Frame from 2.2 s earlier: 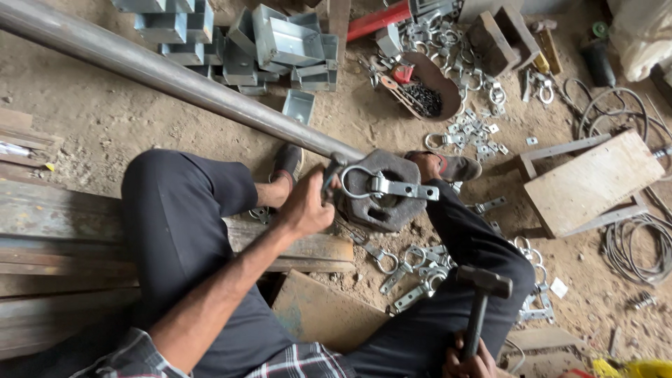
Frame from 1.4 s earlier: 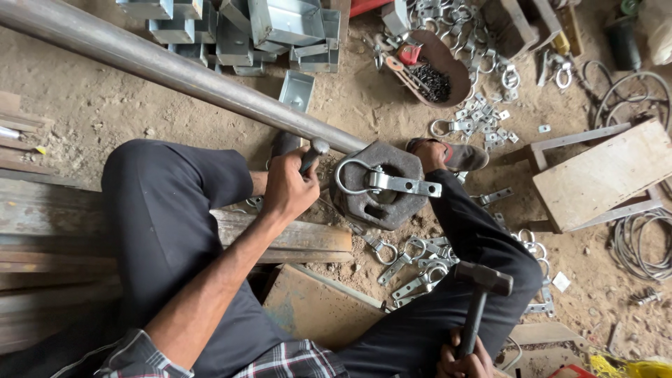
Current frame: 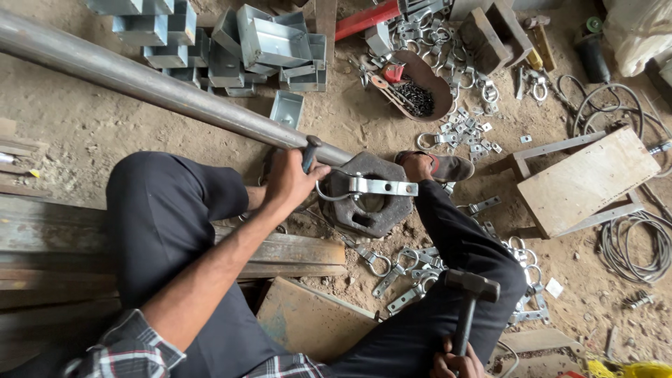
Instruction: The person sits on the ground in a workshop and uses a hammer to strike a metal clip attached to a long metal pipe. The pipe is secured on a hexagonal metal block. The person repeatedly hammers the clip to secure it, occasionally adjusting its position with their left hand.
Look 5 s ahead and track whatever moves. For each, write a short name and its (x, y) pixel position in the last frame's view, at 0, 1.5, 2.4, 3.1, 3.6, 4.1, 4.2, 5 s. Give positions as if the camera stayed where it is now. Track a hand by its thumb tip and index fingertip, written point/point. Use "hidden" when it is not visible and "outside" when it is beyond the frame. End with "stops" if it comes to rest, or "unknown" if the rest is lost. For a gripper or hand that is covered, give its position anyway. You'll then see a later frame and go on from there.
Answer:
small sledge hammer: (466, 313) (464, 316) (466, 318) (465, 321) (459, 274) (438, 233) (450, 260) (466, 312)
steel chisel: (310, 153) (391, 159) (411, 173) (416, 174) (407, 183) (395, 188) (393, 183) (391, 167)
metal strap clip with ring: (362, 186) (385, 186) (385, 182) (374, 186) (361, 191) (361, 191) (361, 191) (382, 187)
left hand: (327, 168)/(311, 175) (405, 167)/(405, 164) (417, 184)/(413, 163) (419, 191)/(415, 181) (411, 195)/(408, 187) (410, 194)/(409, 192) (408, 191)/(410, 189) (409, 178)/(409, 177)
right hand: (454, 349)/(447, 344) (455, 346)/(445, 346) (456, 347)/(445, 348) (477, 340)/(445, 347) (455, 300)/(441, 311) (437, 258)/(422, 276) (450, 282)/(428, 295) (471, 335)/(445, 346)

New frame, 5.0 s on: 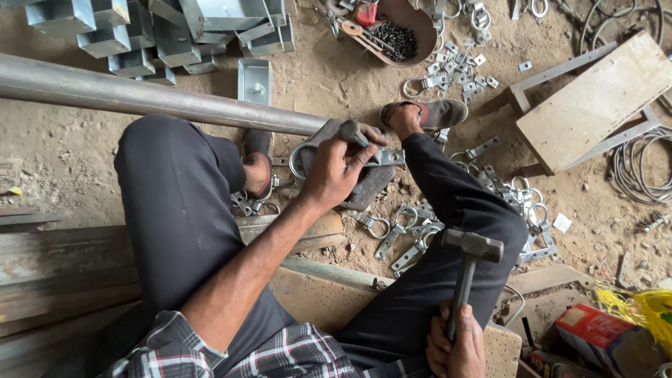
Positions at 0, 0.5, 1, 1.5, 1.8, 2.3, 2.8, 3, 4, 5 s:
small sledge hammer: (464, 278) (469, 273) (444, 275) (427, 220) (454, 287) (460, 282) (467, 281) (468, 280) outside (483, 279)
steel chisel: (356, 135) (372, 140) (393, 165) (377, 156) (336, 141) (354, 124) (371, 113) (375, 113) (396, 139) hidden
metal strap clip with ring: (352, 160) (348, 157) (332, 165) (332, 165) (332, 165) (354, 158) (359, 150) (360, 149) (328, 165) (328, 165)
left hand: (377, 145)/(379, 144) (385, 152)/(384, 150) (390, 166)/(403, 148) (389, 167)/(392, 155) (362, 145)/(368, 145) (372, 133)/(374, 131) (387, 128)/(385, 127) (390, 132)/(387, 129) (402, 147)/(401, 125) (325, 282)/(329, 286)
right hand: (470, 303)/(443, 316) (474, 300)/(446, 311) (446, 294)/(427, 300) (419, 254)/(423, 254) (432, 331)/(449, 321) (463, 305)/(437, 315) (468, 307)/(441, 317) (468, 307)/(442, 317) (478, 235)/(463, 235) (490, 307)/(460, 317)

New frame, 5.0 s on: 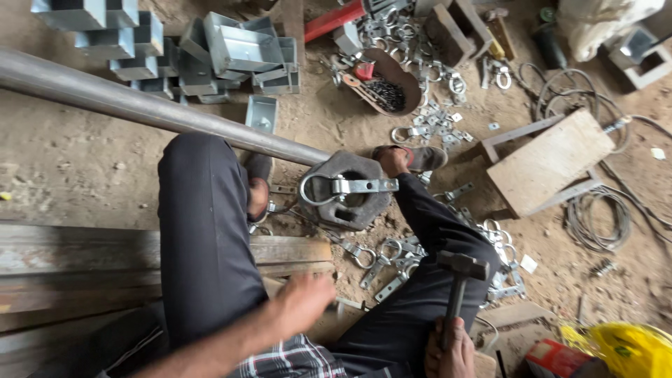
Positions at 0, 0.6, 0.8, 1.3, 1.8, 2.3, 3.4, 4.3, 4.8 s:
small sledge hammer: (457, 294) (458, 292) (449, 281) (505, 213) (454, 220) (572, 243) (396, 212) (431, 222) (468, 211)
metal strap clip with ring: (344, 187) (344, 187) (350, 184) (333, 192) (331, 183) (340, 193) (330, 185) (344, 199) (337, 190)
left hand: (319, 296)/(323, 299) (317, 221)/(330, 205) (316, 195)/(323, 193) (306, 205)/(309, 208) (308, 184)/(311, 200) (312, 186)/(320, 201) (312, 185)/(319, 204) (328, 211)/(331, 208) (310, 185)/(318, 200)
right hand: (463, 318)/(438, 328) (464, 311)/(441, 324) (453, 305)/(435, 317) (485, 251)/(453, 254) (456, 246)/(436, 260) (518, 259)/(484, 261) (404, 238)/(393, 258) (438, 242)/(420, 260) (426, 229)/(417, 243)

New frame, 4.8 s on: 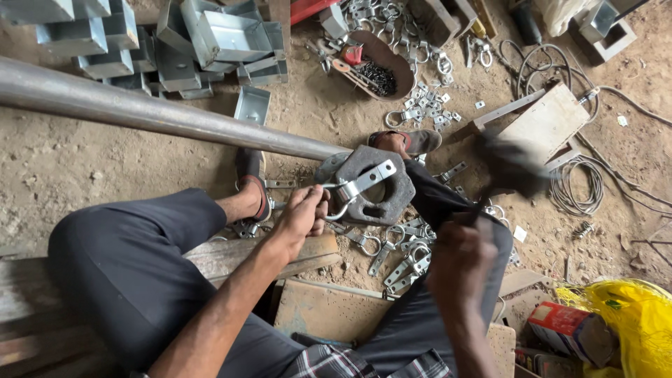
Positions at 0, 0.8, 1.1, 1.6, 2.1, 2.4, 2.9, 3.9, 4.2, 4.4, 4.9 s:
small sledge hammer: (487, 200) (466, 218) (447, 222) (380, 210) (460, 190) (375, 214) (463, 197) (463, 276) (455, 266) (452, 269) (463, 270)
metal strap clip with ring: (353, 188) (352, 203) (323, 196) (327, 199) (326, 198) (319, 199) (321, 198) (315, 303) (317, 292) (355, 221) hidden
left hand: (316, 185)/(326, 200) (332, 220)/(329, 222) (293, 187)/(302, 203) (297, 185)/(304, 201) (294, 187)/(301, 202) (292, 186)/(299, 204) (292, 189)/(300, 205) (292, 285)/(302, 301) (310, 273)/(307, 294) (335, 208)/(338, 216) (393, 161)/(384, 156)
right hand: (447, 221)/(436, 236) (467, 246)/(446, 262) (453, 248)/(438, 271) (389, 229)/(382, 242) (448, 230)/(427, 239) (381, 243)/(374, 258) (457, 237)/(429, 252) (461, 303)/(465, 293) (462, 289)/(453, 287) (459, 285)/(454, 281) (464, 302)/(473, 293)

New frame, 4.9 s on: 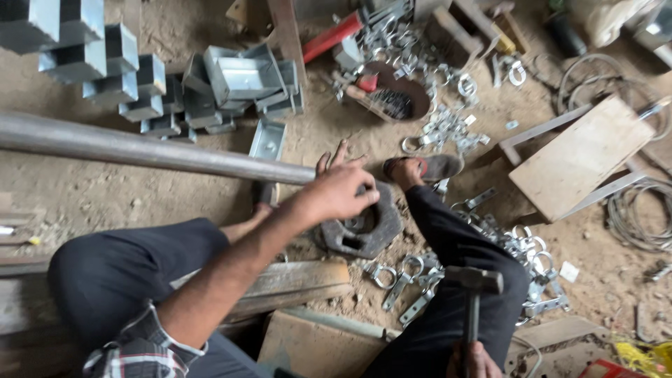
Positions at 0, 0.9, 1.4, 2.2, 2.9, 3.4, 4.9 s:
small sledge hammer: (471, 311) (468, 312) (461, 309) (460, 309) (406, 275) (352, 245) (371, 183)
hexagonal metal block: (361, 220) (361, 220) (361, 220) (361, 220) (361, 220) (361, 220) (332, 218)
small metal tab with hole: (357, 224) (357, 222) (350, 229) (320, 235) (314, 240) (314, 240) hidden
left hand: (374, 197)/(368, 192) (359, 228)/(353, 218) (354, 234)/(353, 223) (330, 237)/(321, 226) (294, 218)/(303, 225) (272, 219)/(285, 219) (304, 229)/(295, 218)
right hand: (471, 347)/(482, 338) (478, 333)/(454, 350) (471, 329)/(450, 350) (471, 326)/(449, 348) (414, 303)/(410, 328) (357, 278)/(368, 276) (362, 215)/(373, 206)

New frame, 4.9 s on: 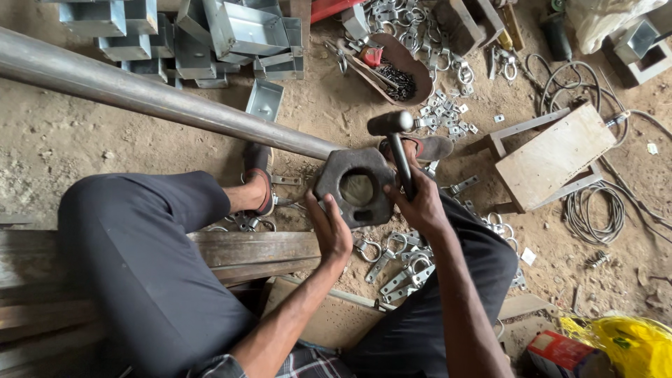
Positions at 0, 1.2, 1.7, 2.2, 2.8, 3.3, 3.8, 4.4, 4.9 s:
small sledge hammer: (399, 155) (436, 228) (466, 243) (450, 241) (450, 241) (451, 240) (448, 237) (448, 244) (450, 242)
steel chisel: (316, 348) (316, 348) hidden hidden hidden hidden hidden hidden (337, 253)
left hand: (326, 196)/(310, 185) (356, 206)/(366, 195) (367, 218)/(367, 197) (158, 223)/(131, 244) (177, 235)/(159, 265) (16, 377)/(149, 320) (110, 365)/(150, 309) (316, 345)/(316, 348) (345, 265)/(345, 261)
right hand: (387, 187)/(398, 179) (410, 253)/(419, 233) (442, 246)/(449, 257) (428, 247)/(436, 259) (427, 245)/(436, 258) (429, 246)/(436, 257) (425, 245)/(434, 254) (428, 245)/(435, 255) (431, 247)/(434, 251)

